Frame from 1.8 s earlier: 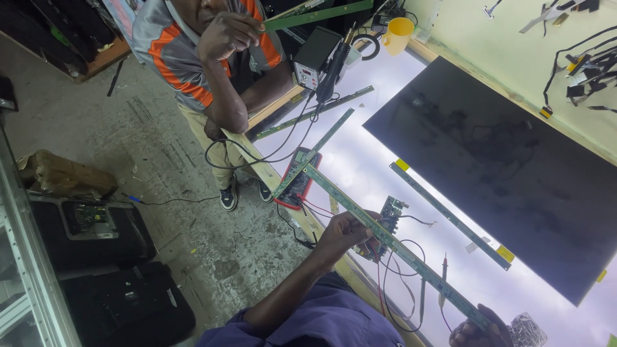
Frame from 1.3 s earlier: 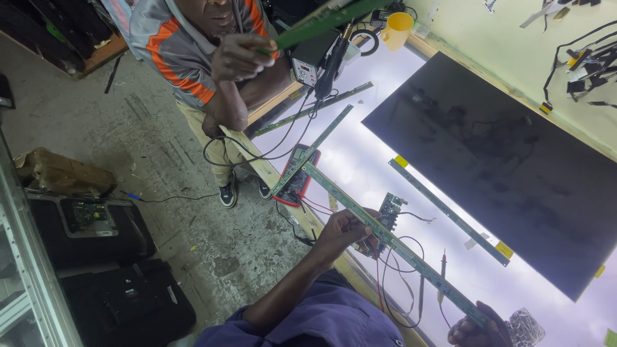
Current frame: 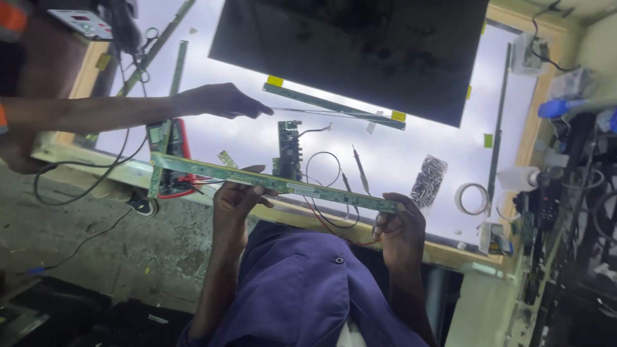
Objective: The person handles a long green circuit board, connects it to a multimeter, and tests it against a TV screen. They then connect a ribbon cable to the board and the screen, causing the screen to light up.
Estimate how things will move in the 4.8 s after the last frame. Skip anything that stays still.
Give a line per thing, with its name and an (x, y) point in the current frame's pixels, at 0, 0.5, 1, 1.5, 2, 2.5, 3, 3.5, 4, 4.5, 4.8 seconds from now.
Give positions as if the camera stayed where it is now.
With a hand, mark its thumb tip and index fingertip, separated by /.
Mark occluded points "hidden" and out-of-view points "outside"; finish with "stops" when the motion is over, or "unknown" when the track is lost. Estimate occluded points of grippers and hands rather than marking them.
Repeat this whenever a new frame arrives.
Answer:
long green circuit board strip: (275, 183) (270, 182) (232, 186) (219, 199) (182, 208) (247, 192) (267, 190) (257, 186) (257, 185) (268, 183) (315, 168)
left hand: (262, 190)/(262, 173) (259, 187)/(262, 169) (208, 186)/(220, 178) (178, 199)/(188, 197) (179, 206)/(192, 211) (235, 191)/(242, 204) (265, 191)/(269, 203) (267, 194)/(274, 193) (266, 197)/(273, 192) (277, 190)/(286, 187) (288, 189)/(299, 183)
right hand: (401, 206)/(387, 194) (400, 208)/(385, 196) (369, 141)/(373, 124) (251, 111)/(237, 78) (258, 215)/(241, 194) (315, 216)/(305, 196) (331, 222)/(322, 202) (335, 227)/(329, 204) (335, 227)/(331, 205) (342, 222)/(341, 202) (376, 216)/(376, 203)

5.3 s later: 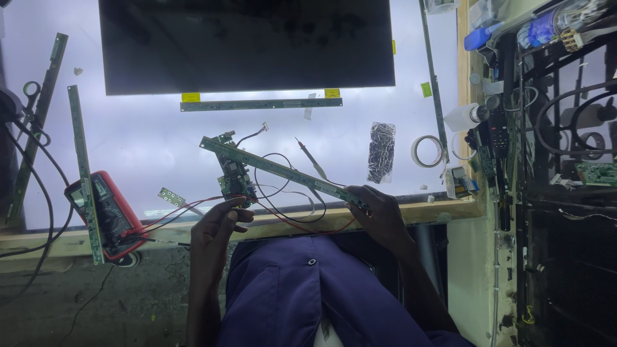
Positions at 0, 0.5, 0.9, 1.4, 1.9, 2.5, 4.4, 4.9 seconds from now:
long green circuit board strip: (285, 173) (277, 176) (251, 195) (244, 205) (240, 206) (220, 215) (241, 219) (223, 214)
left hand: (233, 212)/(244, 200) (235, 213)/(244, 200) (240, 213)/(249, 201) (241, 212)/(250, 210) (229, 220)/(240, 220) (239, 213)/(257, 227) (231, 210)/(236, 248) (238, 207)/(241, 222)
right hand: (347, 205)/(346, 190) (342, 207)/(339, 193) (326, 217)/(320, 202) (314, 227)/(308, 211) (308, 222)/(301, 209) (296, 230)/(289, 213) (321, 75)/(314, 66) (329, 101)/(325, 92)

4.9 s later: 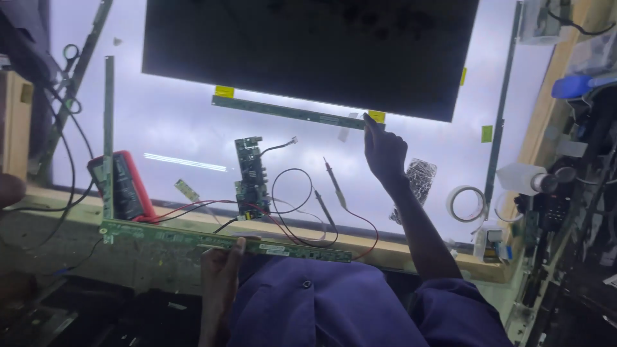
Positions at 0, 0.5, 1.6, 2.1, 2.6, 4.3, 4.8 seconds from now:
long green circuit board strip: (228, 242) (233, 234) (244, 239) (234, 241) (248, 255) (240, 252) (228, 245)
left hand: (245, 237)/(245, 252) (253, 231)/(237, 267) (251, 232)/(254, 262) (247, 239)/(256, 254) (250, 250)/(260, 268) (250, 247)/(255, 272) (246, 243)/(235, 275)
right hand: (370, 127)/(369, 115) (374, 127)/(372, 115) (385, 57)/(380, 53) unknown

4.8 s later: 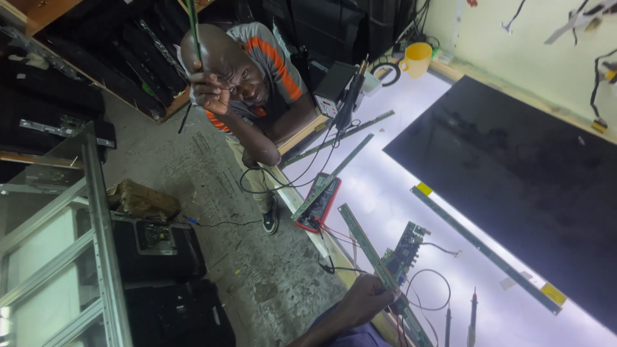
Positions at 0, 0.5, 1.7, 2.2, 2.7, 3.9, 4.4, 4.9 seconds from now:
long green circuit board strip: (388, 280) (387, 284) (393, 274) (390, 262) (409, 260) (392, 247) (375, 235) (382, 232)
left hand: (400, 289)/(377, 304) (398, 293)/(379, 311) (405, 294)/(396, 308) (409, 308)/(410, 309) (417, 303)/(413, 295) (400, 291)/(401, 299) (402, 302)/(401, 305) (408, 302)/(418, 303)

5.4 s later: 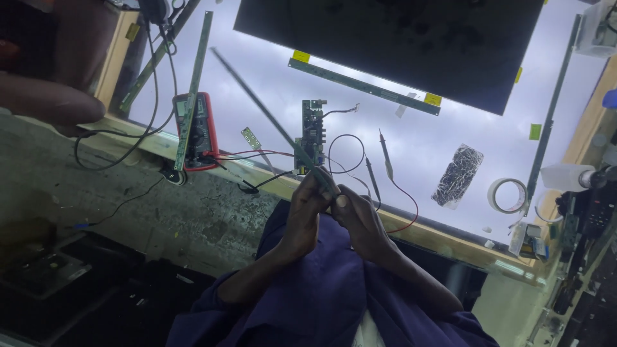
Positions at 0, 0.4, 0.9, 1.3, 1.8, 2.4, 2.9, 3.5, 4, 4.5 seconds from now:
long green circuit board strip: (284, 135) (291, 132) (283, 148) (305, 149) (312, 152) (307, 145) (293, 145) (369, 147) (296, 171) (278, 206)
left hand: (331, 194)/(337, 189) (330, 191)/(338, 189) (327, 194)/(321, 194) (337, 194)/(331, 192) (335, 197)/(330, 193) (326, 193)/(323, 193) (313, 186)/(314, 189) (273, 213)/(274, 220) (318, 230)/(306, 225) (295, 246)/(305, 244)
right hand: (340, 198)/(328, 211) (339, 193)/(324, 210) (339, 199)/(331, 208) (352, 200)/(340, 212) (355, 205)/(341, 214) (351, 209)/(346, 219) (340, 216)/(330, 214) (371, 210)/(348, 212) (337, 217)/(315, 225) (321, 230)/(302, 237)

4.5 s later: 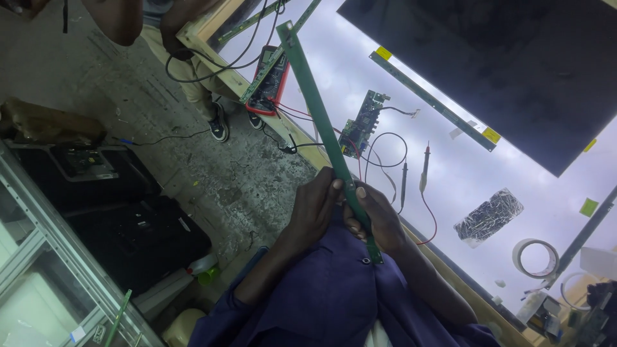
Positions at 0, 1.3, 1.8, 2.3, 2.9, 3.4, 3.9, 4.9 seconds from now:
long green circuit board strip: (332, 147) (233, 155) (231, 156) (253, 152) (252, 155) (225, 172) (327, 114) (322, 18)
left hand: (335, 179)/(340, 189) (273, 192)/(280, 191) (274, 194)/(281, 193) (279, 195)/(280, 193) (278, 193)/(280, 196) (263, 192)/(276, 187) (273, 190)/(279, 176) (246, 160)/(253, 152)
right hand: (358, 186)/(335, 190) (294, 191)/(274, 186) (289, 194)/(282, 198) (295, 194)/(294, 201) (294, 195)/(286, 201) (297, 196)/(294, 190) (335, 141)/(330, 130) (306, 53)/(325, 45)

